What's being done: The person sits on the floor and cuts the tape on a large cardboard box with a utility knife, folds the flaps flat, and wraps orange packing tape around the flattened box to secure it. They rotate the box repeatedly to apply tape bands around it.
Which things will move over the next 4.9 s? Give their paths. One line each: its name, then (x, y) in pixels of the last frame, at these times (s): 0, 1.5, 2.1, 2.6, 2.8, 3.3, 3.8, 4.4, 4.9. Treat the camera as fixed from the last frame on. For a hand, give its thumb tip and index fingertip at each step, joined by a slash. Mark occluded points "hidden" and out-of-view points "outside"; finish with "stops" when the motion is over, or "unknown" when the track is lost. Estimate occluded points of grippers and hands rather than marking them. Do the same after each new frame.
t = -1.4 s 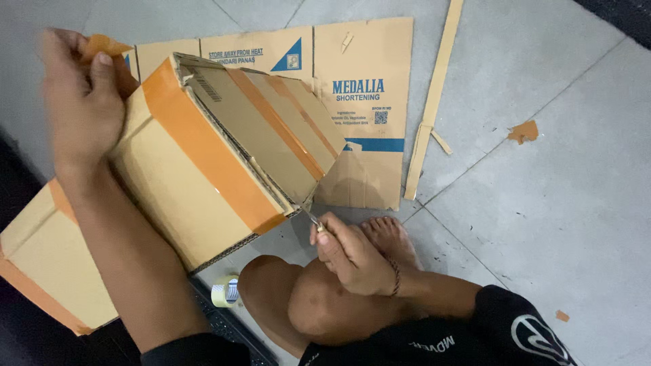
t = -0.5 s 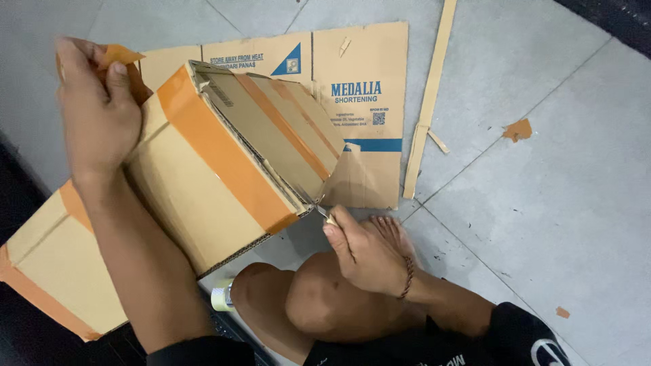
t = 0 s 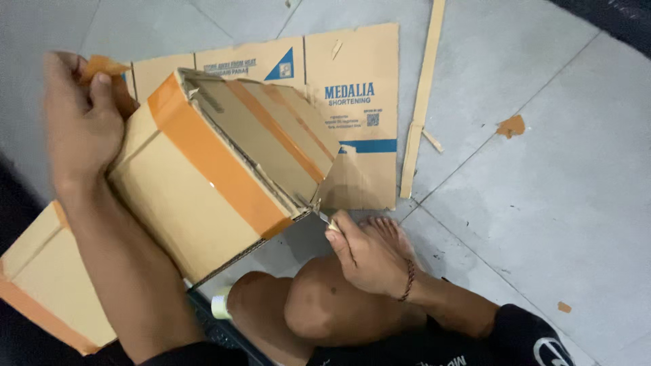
cardboard box with orange tape bands: (183, 198) (172, 210) (164, 202) (157, 185) (149, 173) (147, 161) (88, 135) (73, 152) (58, 158)
orange packing tape roll: (107, 86) (104, 93) (71, 93) (67, 60) (40, 35) (174, 293) (62, 221) (44, 192) (88, 235)
cream utility knife: (332, 226) (370, 132) (268, 110) (392, 91) stops
left hand: (100, 78)/(87, 75) (99, 83)/(81, 83) (131, 97)/(85, 93) (119, 62)/(76, 53) (73, 25)/(38, 13) (151, 280)/(150, 302) outside/(14, 211) (51, 162)/(18, 189) (116, 206)/(81, 229)
right hand: (328, 230)/(337, 230) (358, 150)/(360, 134) (274, 121)/(257, 98) (344, 99)/(346, 78) (229, 47)/(214, 11) outside (188, 72)/(194, 60) (222, 199)/(191, 171) (223, 217)/(217, 150)

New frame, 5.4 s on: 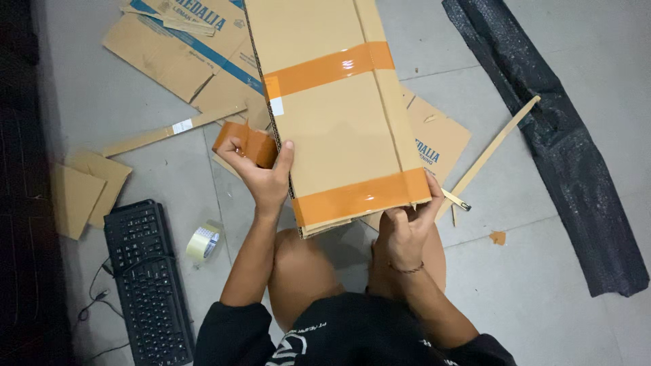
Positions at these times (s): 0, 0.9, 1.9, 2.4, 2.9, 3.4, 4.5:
cardboard box with orange tape bands: (331, 97) (330, 82) (331, 76) (327, 62) (327, 62) (327, 62) (322, 104)
orange packing tape roll: (246, 145) (245, 143) (296, 127) (373, 19) (366, 34) (365, 23) (372, 29)
left hand: (288, 144)/(243, 137) (284, 139)/(242, 134) (335, 133)/(307, 116) (402, 29)/outside (379, 20)/outside (380, 14)/(370, 6) (384, 21)/(370, 14)
right hand: (389, 204)/(424, 173) (425, 123)/(424, 86) (390, 114)/(391, 72) outside outside outside outside

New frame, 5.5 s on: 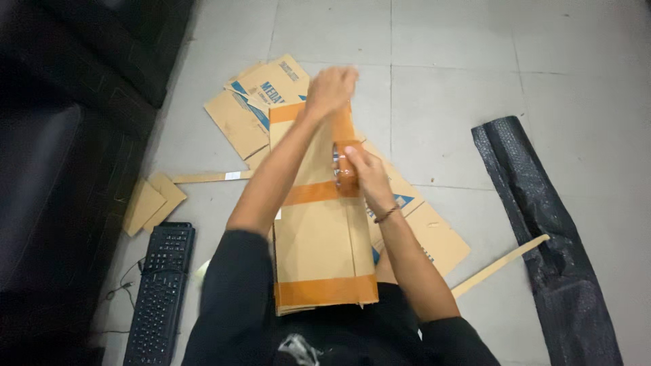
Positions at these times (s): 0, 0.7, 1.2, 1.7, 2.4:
cardboard box with orange tape bands: (318, 198) (323, 208) hidden hidden (328, 166)
orange packing tape roll: (348, 168) (362, 322) (360, 364) (355, 345) (356, 298)
left hand: (355, 74)/(349, 91) (352, 98)/(347, 98) unknown
right hand: (349, 149)/(341, 156) (364, 300)/(354, 308) (370, 352)/(353, 349) (359, 332)/(350, 332) (355, 285)/(350, 288)

